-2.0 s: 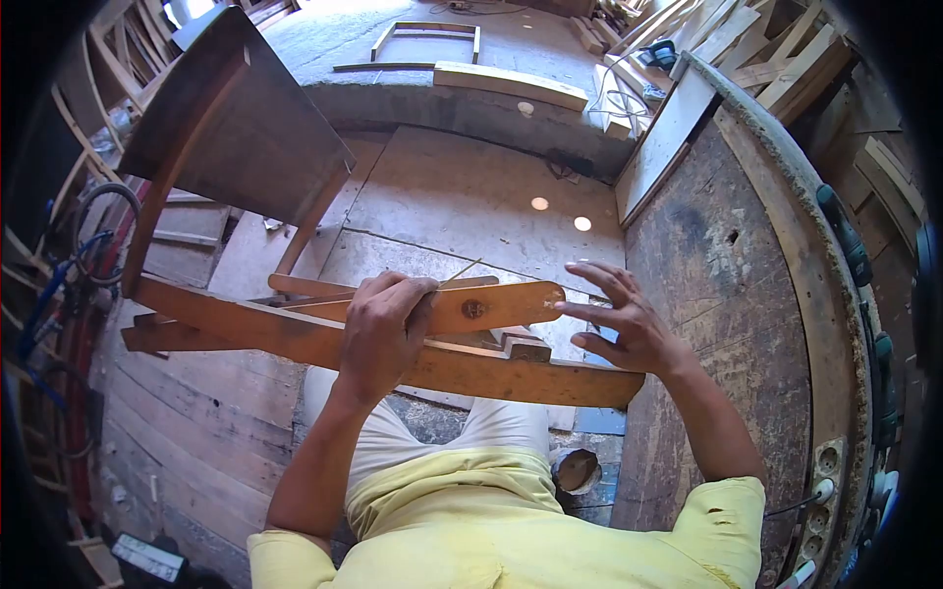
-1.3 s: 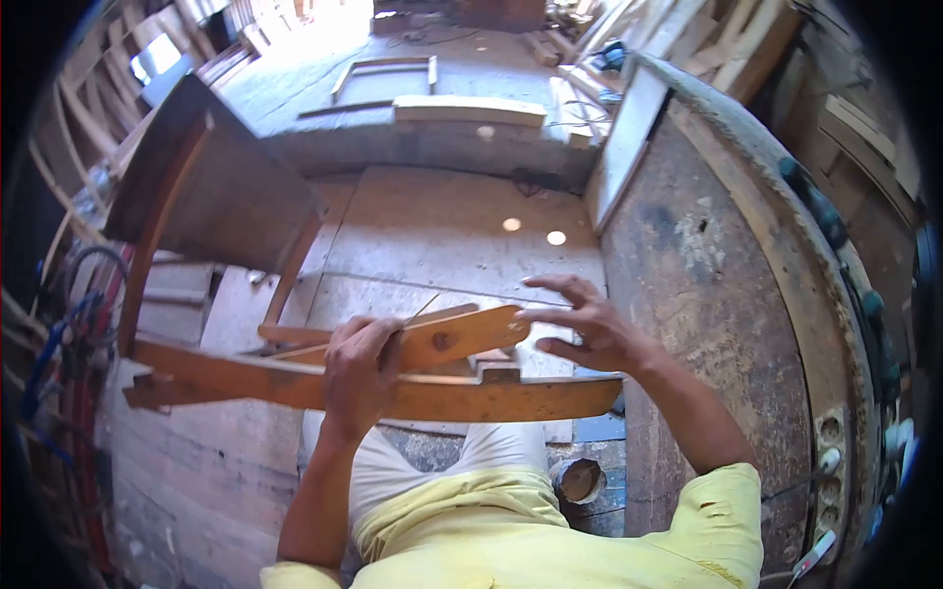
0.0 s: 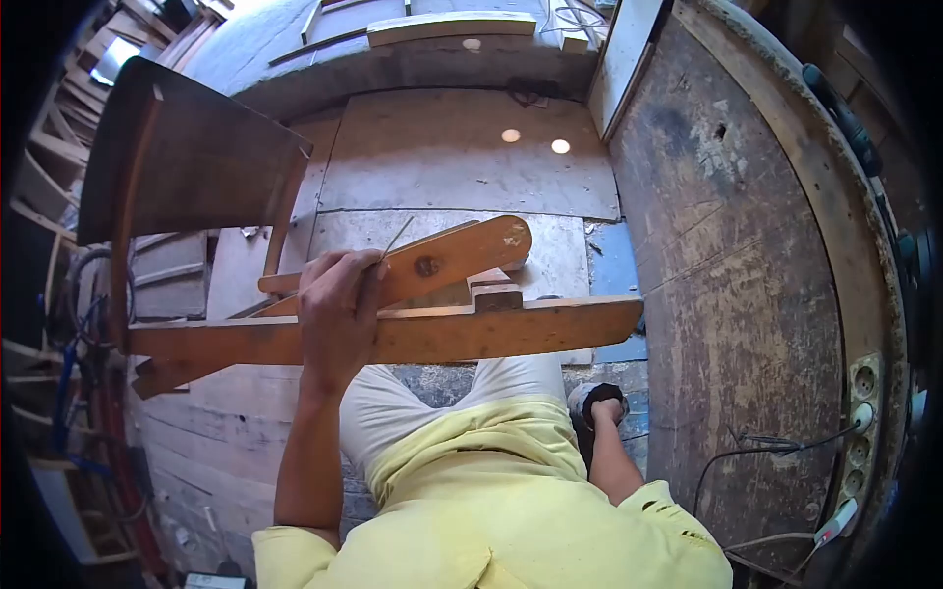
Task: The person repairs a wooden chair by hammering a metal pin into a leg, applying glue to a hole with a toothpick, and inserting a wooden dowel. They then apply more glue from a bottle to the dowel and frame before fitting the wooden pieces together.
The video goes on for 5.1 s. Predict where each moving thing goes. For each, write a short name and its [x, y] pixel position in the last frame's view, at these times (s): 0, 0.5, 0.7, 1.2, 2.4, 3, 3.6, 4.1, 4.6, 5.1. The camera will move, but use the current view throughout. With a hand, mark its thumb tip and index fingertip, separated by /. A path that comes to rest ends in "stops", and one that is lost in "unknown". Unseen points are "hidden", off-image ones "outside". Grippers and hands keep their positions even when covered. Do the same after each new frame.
wooden folding chair: [280, 339] [269, 343] [265, 347] [265, 345] [271, 339] [272, 338] [264, 345] [253, 373] [325, 341] [290, 282]
small white glue bottle: hidden [675, 332] [657, 256] [561, 247] [558, 244] [563, 245] [582, 231] [462, 332] [265, 335] [241, 263]
thin wooden toothpick: [398, 234] [397, 234] [393, 234] [391, 235] [393, 232] [393, 231] [379, 226] [390, 279] hidden hidden
left hand: [382, 267]/[379, 260] [374, 268]/[371, 259] [372, 269]/[368, 260] [370, 269]/[368, 259] [371, 267]/[369, 258] [372, 267]/[369, 257] [366, 264]/[365, 254] [411, 326]/[421, 314] [248, 335]/[246, 326] [215, 271]/[214, 267]
right hand: [598, 405]/[605, 404] [670, 329]/[678, 326] [652, 260]/[661, 248] [554, 246]/[563, 247] [551, 244]/[560, 245] [556, 242]/[565, 243] [577, 239]/[583, 237] [466, 363]/[470, 333] [683, 346]/[676, 345] [597, 396]/[595, 397]

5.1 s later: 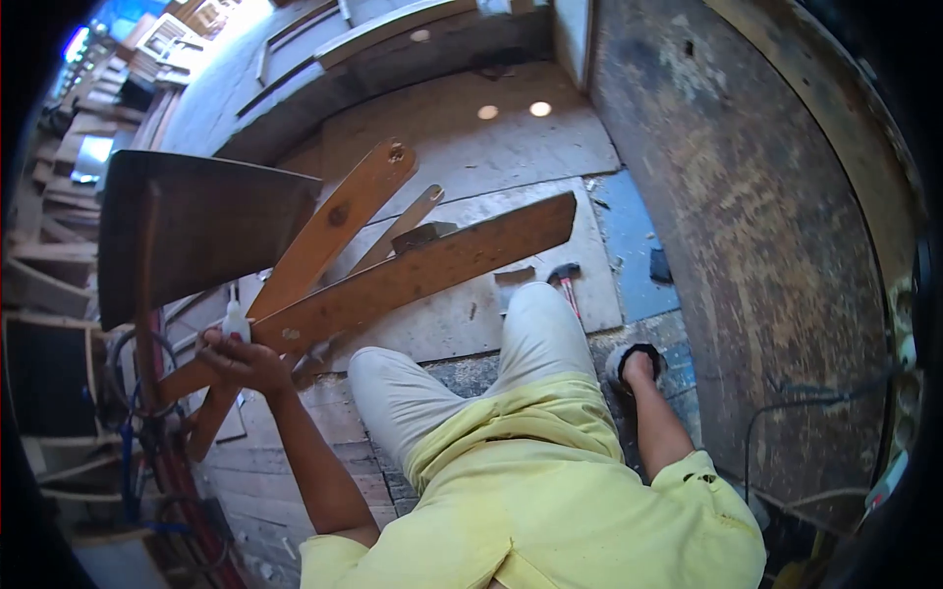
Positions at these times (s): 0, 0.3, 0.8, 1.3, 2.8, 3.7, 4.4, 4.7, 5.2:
wooden folding chair: [280, 327] [271, 330] [241, 365] [163, 383] [135, 276] [128, 315] [130, 284] [128, 279] [145, 282]
small white glue bottle: [234, 322] [235, 326] [229, 328] [157, 323] [144, 225] [143, 258] [135, 239] [132, 135] hidden
thin wooden toothpick: hidden hidden [191, 324] [119, 314] [114, 209] [115, 241] [106, 230] hidden hidden
left hand: [212, 337]/[214, 332] [212, 341]/[214, 332] [211, 341]/[212, 333] [137, 331]/[143, 323] [121, 226]/[132, 224] [122, 262]/[129, 255] [120, 243]/[130, 238] [117, 137]/[119, 126] [145, 85]/[142, 78]
right hand: [634, 359]/[633, 360] [599, 310]/[602, 317] [486, 258]/[463, 233] [368, 341]/[355, 301] [307, 252]/[312, 226] [337, 408]/[305, 310] [303, 294]/[326, 228] [288, 285]/[323, 219] [369, 292]/[392, 208]

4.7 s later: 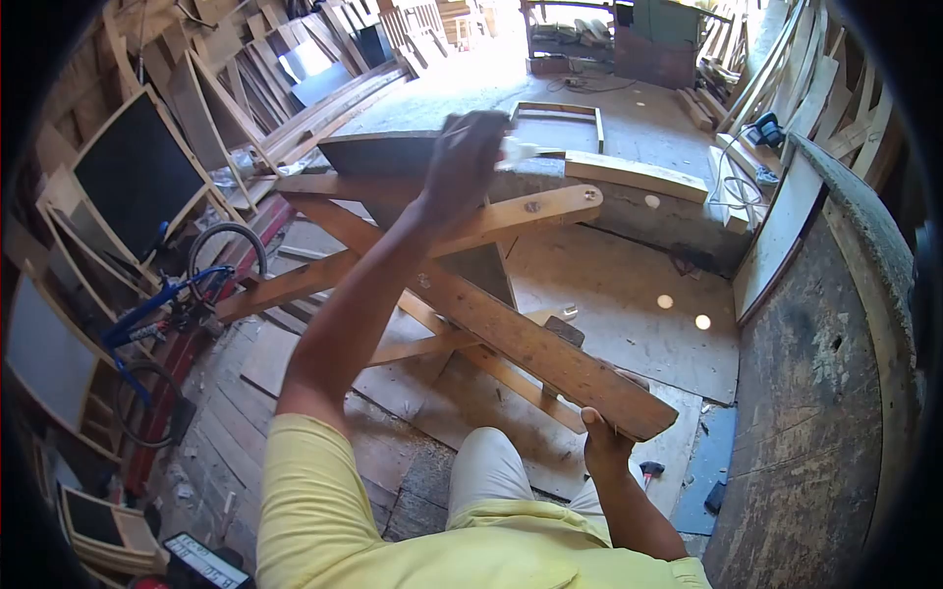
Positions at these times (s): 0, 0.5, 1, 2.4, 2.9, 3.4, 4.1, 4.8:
wooden folding chair: [421, 274] [447, 323] [498, 353] [419, 351] [454, 387] [451, 394] stops
small white glue bottle: [514, 150] hidden hidden [386, 250] [436, 303] [435, 314] stops
left hand: [498, 132]/[506, 124] [483, 82]/[486, 73] [473, 71]/[471, 66] [374, 238]/[385, 227] [422, 285]/[425, 287] [419, 289]/[424, 293] [417, 292]/[422, 300] [415, 292]/[422, 300]
right hand: [582, 412]/[617, 375] [643, 457]/[669, 403] [690, 488]/[711, 442] [664, 572]/[666, 572] [652, 552]/[652, 551] [644, 562]/[652, 555] [699, 313]/[699, 305] [665, 294]/[658, 285]

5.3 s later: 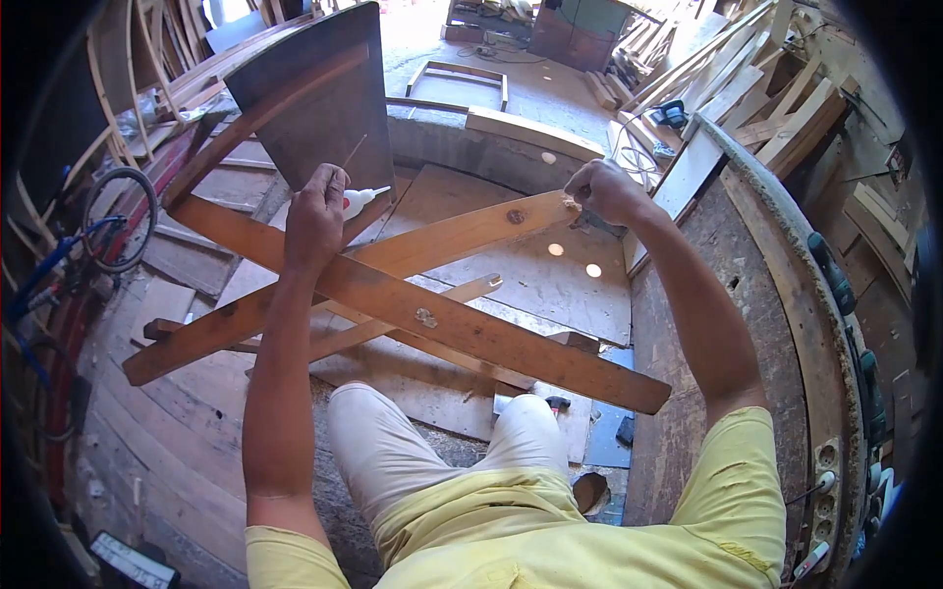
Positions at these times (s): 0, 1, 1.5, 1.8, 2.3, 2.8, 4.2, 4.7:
thin wooden toothpick: [354, 150] [353, 151] [355, 151] [354, 150] [352, 150] [347, 148] [347, 149] [331, 138]
left hand: [341, 171]/[343, 184] [341, 170]/[342, 183] [341, 169]/[342, 183] [340, 169]/[341, 185] [339, 170]/[341, 184] [336, 169]/[339, 180] [334, 171]/[338, 182] [322, 165]/[331, 176]
right hand: [585, 196]/[572, 192] [575, 226]/[579, 188] [574, 230]/[571, 190] [574, 235]/[571, 192] [583, 228]/[588, 182] [582, 229]/[588, 183] [593, 221]/[598, 184] [633, 236]/[632, 237]

